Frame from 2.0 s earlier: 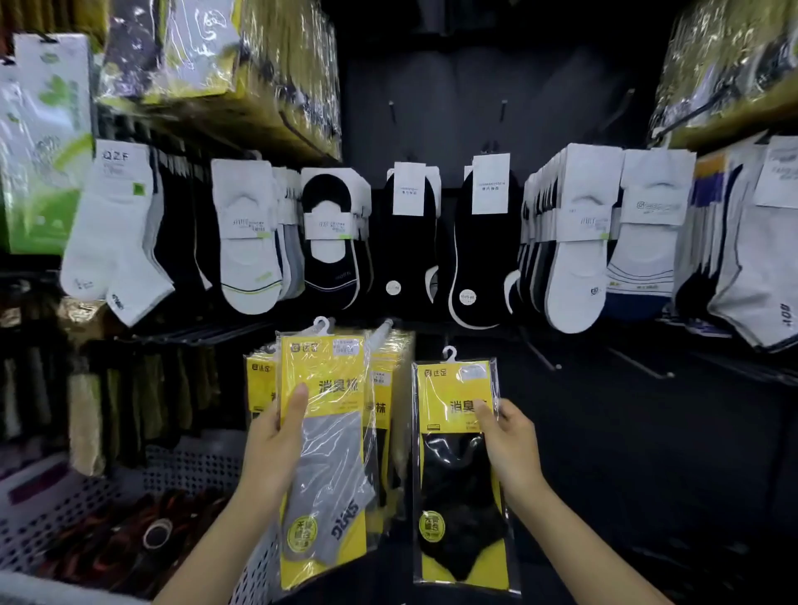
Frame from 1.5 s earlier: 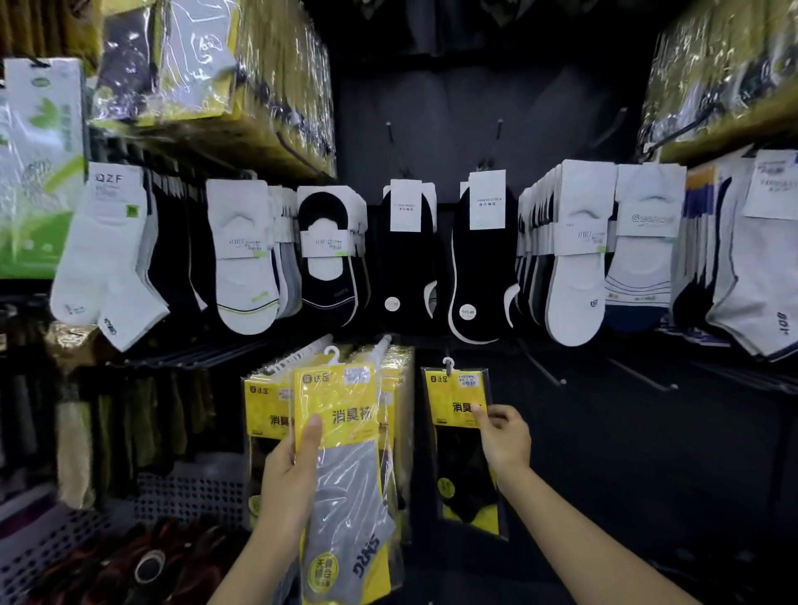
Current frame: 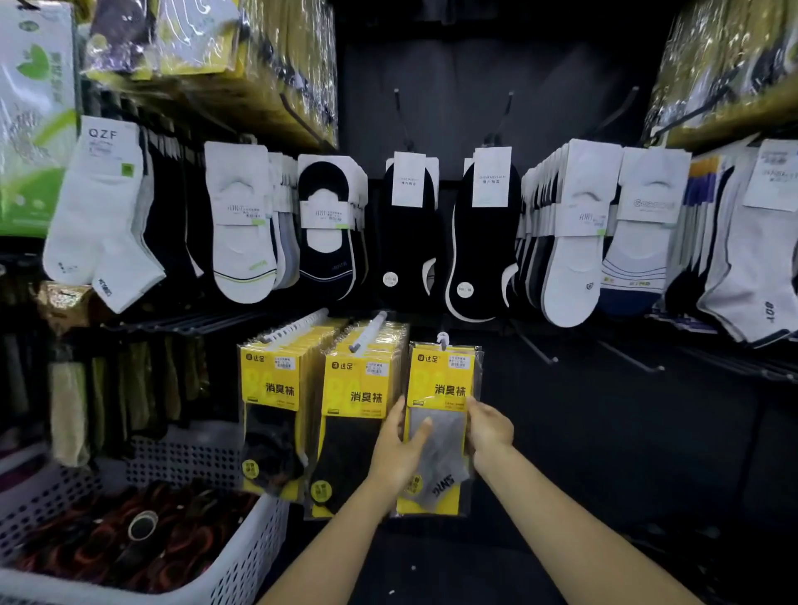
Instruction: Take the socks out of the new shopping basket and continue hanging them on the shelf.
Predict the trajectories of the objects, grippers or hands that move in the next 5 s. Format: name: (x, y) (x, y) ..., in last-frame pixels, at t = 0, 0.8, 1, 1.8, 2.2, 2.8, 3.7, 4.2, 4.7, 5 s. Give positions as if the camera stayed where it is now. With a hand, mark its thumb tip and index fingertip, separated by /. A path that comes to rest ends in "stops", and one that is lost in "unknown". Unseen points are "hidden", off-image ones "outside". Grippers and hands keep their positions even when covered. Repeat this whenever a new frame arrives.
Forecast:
yellow pack of gray SNRG socks: (439, 430) (442, 402) (442, 402) (442, 402) (442, 402) hidden hidden hidden hidden hidden
yellow pack of plain white socks: hidden hidden hidden hidden (498, 575) (448, 447) (455, 389) (455, 389) hidden hidden
yellow pack of black SNRG socks: hidden outside outside outside (380, 576) (334, 481) (406, 524) (448, 495) (448, 445) (441, 420)
yellow pack of white SNRG socks: hidden hidden hidden hidden hidden hidden hidden (354, 505) (330, 493) (335, 499)
left hand: (431, 414)/(410, 390) outside outside outside (380, 513)/(367, 499) (325, 420)/(315, 417) (403, 452)/(395, 445) (330, 425)/(349, 456) (301, 416)/(312, 440) (310, 418)/(328, 447)
right hand: (462, 398)/(456, 405) outside outside outside (499, 485)/(486, 486) (466, 383)/(456, 390) (422, 455)/(434, 460) (473, 428)/(461, 428) (460, 393)/(453, 398) (471, 423)/(474, 427)

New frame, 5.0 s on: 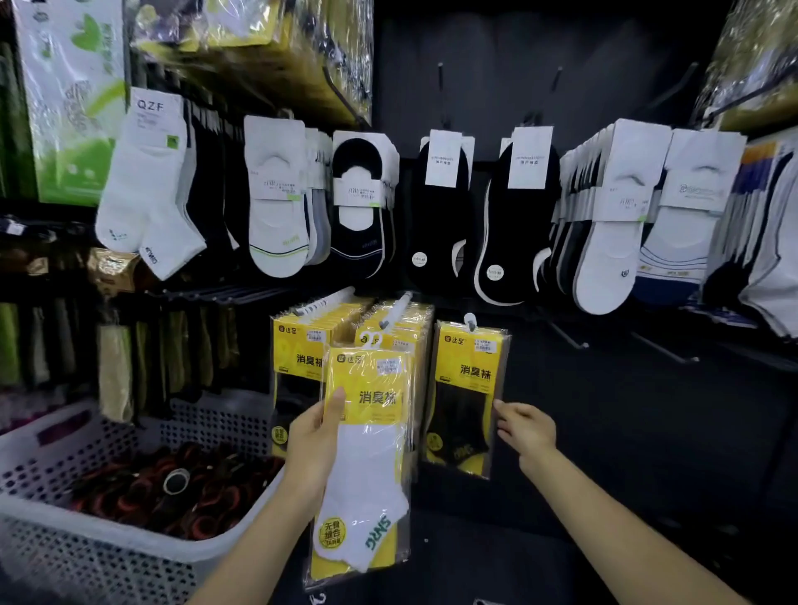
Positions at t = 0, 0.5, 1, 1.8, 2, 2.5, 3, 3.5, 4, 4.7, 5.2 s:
yellow pack of black SNRG socks: (464, 399) (483, 388) (483, 388) hidden hidden hidden hidden hidden hidden hidden hidden
yellow pack of white SNRG socks: (363, 464) (418, 477) (462, 476) (474, 407) (468, 398) (468, 398) hidden hidden hidden hidden hidden
yellow pack of white SNRG socks: hidden hidden (391, 452) (380, 450) (394, 455) (474, 454) (471, 430) (466, 401) (462, 393) stops
left hand: (342, 387)/(357, 416) (400, 398)/(393, 397) (374, 386)/(382, 389) (361, 382)/(369, 390) (379, 387)/(387, 394) (453, 395)/(451, 388) (446, 388)/(435, 371) (438, 437)/(421, 417) outside outside outside
right hand: (494, 404)/(496, 408) (463, 414)/(455, 409) (493, 412)/(485, 404) (496, 378)/(504, 385) (503, 394)/(502, 403) (506, 390)/(494, 399) (493, 369)/(487, 383) (493, 418)/(502, 415) outside outside outside

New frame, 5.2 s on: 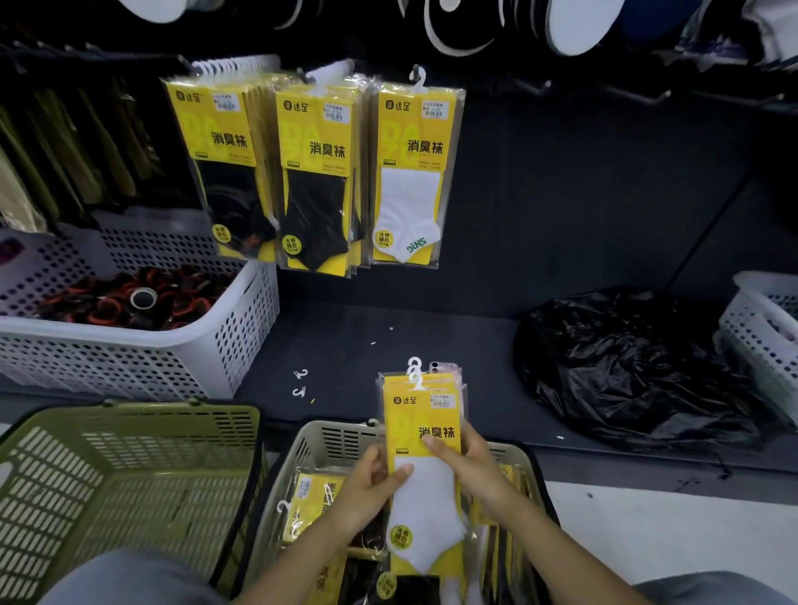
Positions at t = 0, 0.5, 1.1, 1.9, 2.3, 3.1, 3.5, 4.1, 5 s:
yellow pack of plain white socks: (424, 474) (409, 385) (441, 251) (419, 191) (414, 166) hidden hidden hidden hidden
yellow pack of white SNRG socks: hidden hidden (326, 278) (311, 220) (342, 234) (424, 211) (418, 204) (415, 175) hidden
yellow pack of black SNRG socks: hidden hidden hidden hidden hidden (301, 214) (303, 208) (341, 224) (419, 206)
left hand: (411, 468)/(407, 452) (400, 362)/(393, 346) (292, 220)/(319, 231) (276, 153)/(286, 208) (319, 170)/(337, 191) (268, 142)/(252, 194) (272, 138)/(253, 191) (322, 153)/(330, 180) (394, 153)/(373, 134)
right hand: (422, 434)/(426, 415) (434, 335)/(454, 331) (467, 190)/(465, 185) (435, 147)/(449, 161) (417, 158)/(413, 163) (455, 138)/(449, 144) (439, 132)/(435, 136) (443, 154)/(435, 168) (444, 118)/(433, 124)

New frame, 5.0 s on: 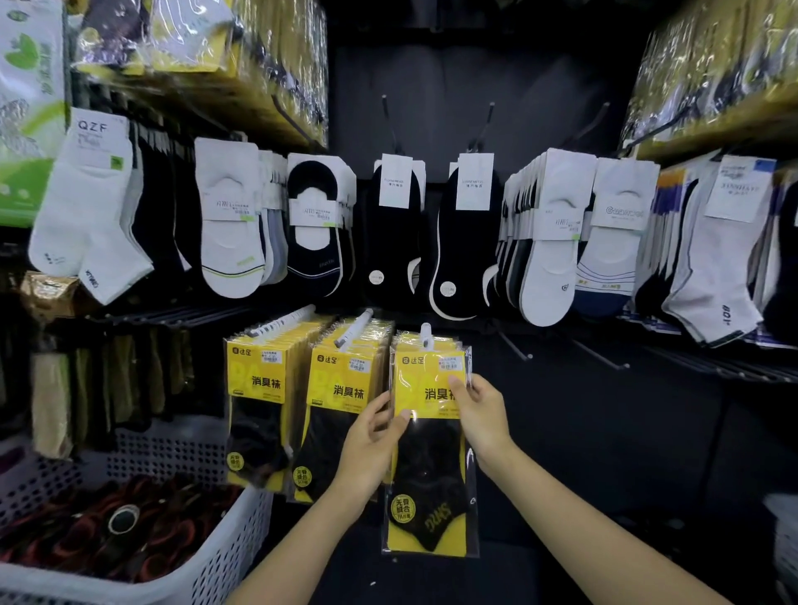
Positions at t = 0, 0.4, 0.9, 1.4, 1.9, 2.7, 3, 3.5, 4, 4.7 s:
yellow pack of black SNRG socks: (430, 449) (423, 424) (424, 395) stops
yellow pack of black socks with red logo: hidden hidden hidden outside outside outside outside outside (429, 521) (388, 584)
yellow pack of plain white socks: hidden hidden hidden hidden hidden hidden hidden hidden (335, 514) (349, 493)
left hand: (409, 408)/(390, 384) (414, 406)/(388, 384) (414, 585)/(393, 551) outside outside outside outside (405, 572)/(399, 545) (322, 449)/(339, 439) (382, 485)/(366, 460)
right hand: (450, 375)/(441, 378) (447, 385)/(448, 392) (489, 586)/(498, 572) outside outside outside outside (439, 554)/(450, 539) (452, 450)/(445, 441) (429, 447)/(423, 441)

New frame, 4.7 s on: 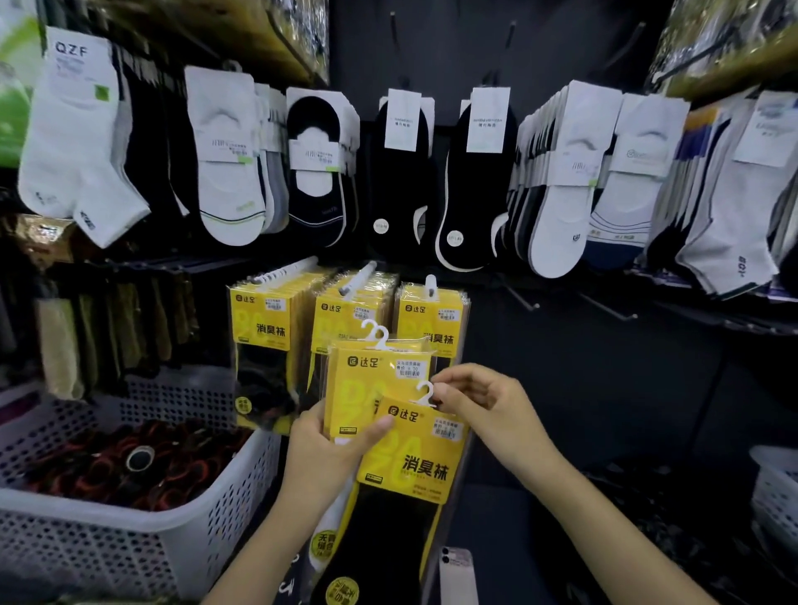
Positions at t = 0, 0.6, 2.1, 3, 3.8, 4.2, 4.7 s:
yellow pack of black socks with red logo: (393, 511) (397, 509) (426, 350) (412, 332) hidden hidden hidden
yellow pack of plain white socks: (355, 430) (352, 424) (354, 405) (446, 400) (425, 362) (437, 313) hidden
yellow pack of white SNRG socks: hidden hidden hidden (336, 403) (349, 407) (398, 423) (436, 399)
left hand: (388, 423)/(371, 401) (381, 411)/(369, 393) (336, 338)/(347, 345) (308, 332)/(314, 368) (326, 338)/(343, 354) (387, 354)/(403, 362) (402, 352)/(406, 340)
right hand: (434, 389)/(428, 384) (434, 383)/(430, 388) (446, 339)/(445, 343) (464, 331)/(464, 332) (457, 345)/(466, 353) (425, 359)/(417, 366) (457, 341)/(451, 350)

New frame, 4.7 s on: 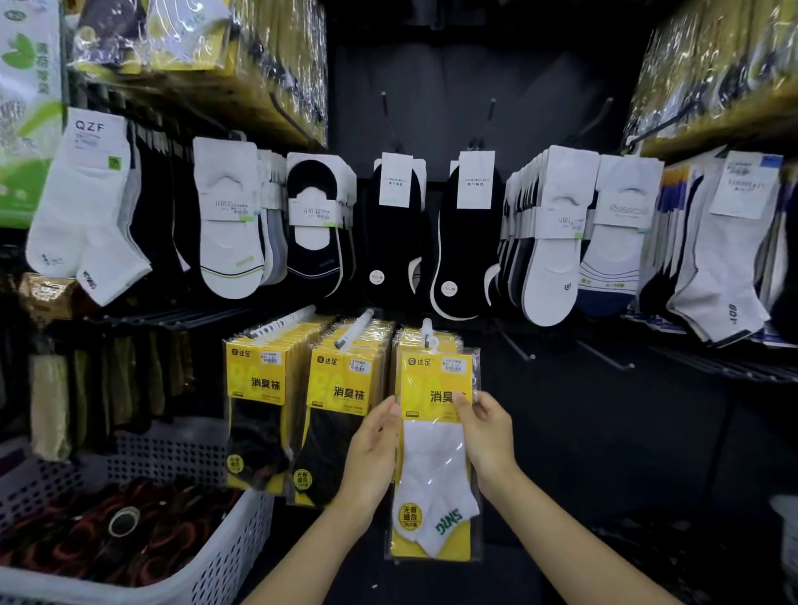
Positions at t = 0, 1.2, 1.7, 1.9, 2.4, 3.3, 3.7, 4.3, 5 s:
yellow pack of white SNRG socks: (435, 454) (421, 410) (421, 410) (421, 410) (421, 410) (421, 410) (421, 410) (421, 410) hidden
yellow pack of plain black socks: hidden outside outside outside outside outside outside (440, 456) (421, 420)
yellow pack of black SNRG socks: hidden hidden hidden hidden hidden hidden (361, 602) (311, 487) (332, 495)
left hand: (398, 407)/(402, 393) outside outside outside outside outside/(412, 604) (385, 552)/(392, 546) (292, 412)/(298, 432) (317, 418)/(323, 435)
right hand: (454, 393)/(448, 402) outside outside outside outside outside (452, 550)/(449, 538) (453, 391)/(451, 387) (443, 401)/(453, 403)

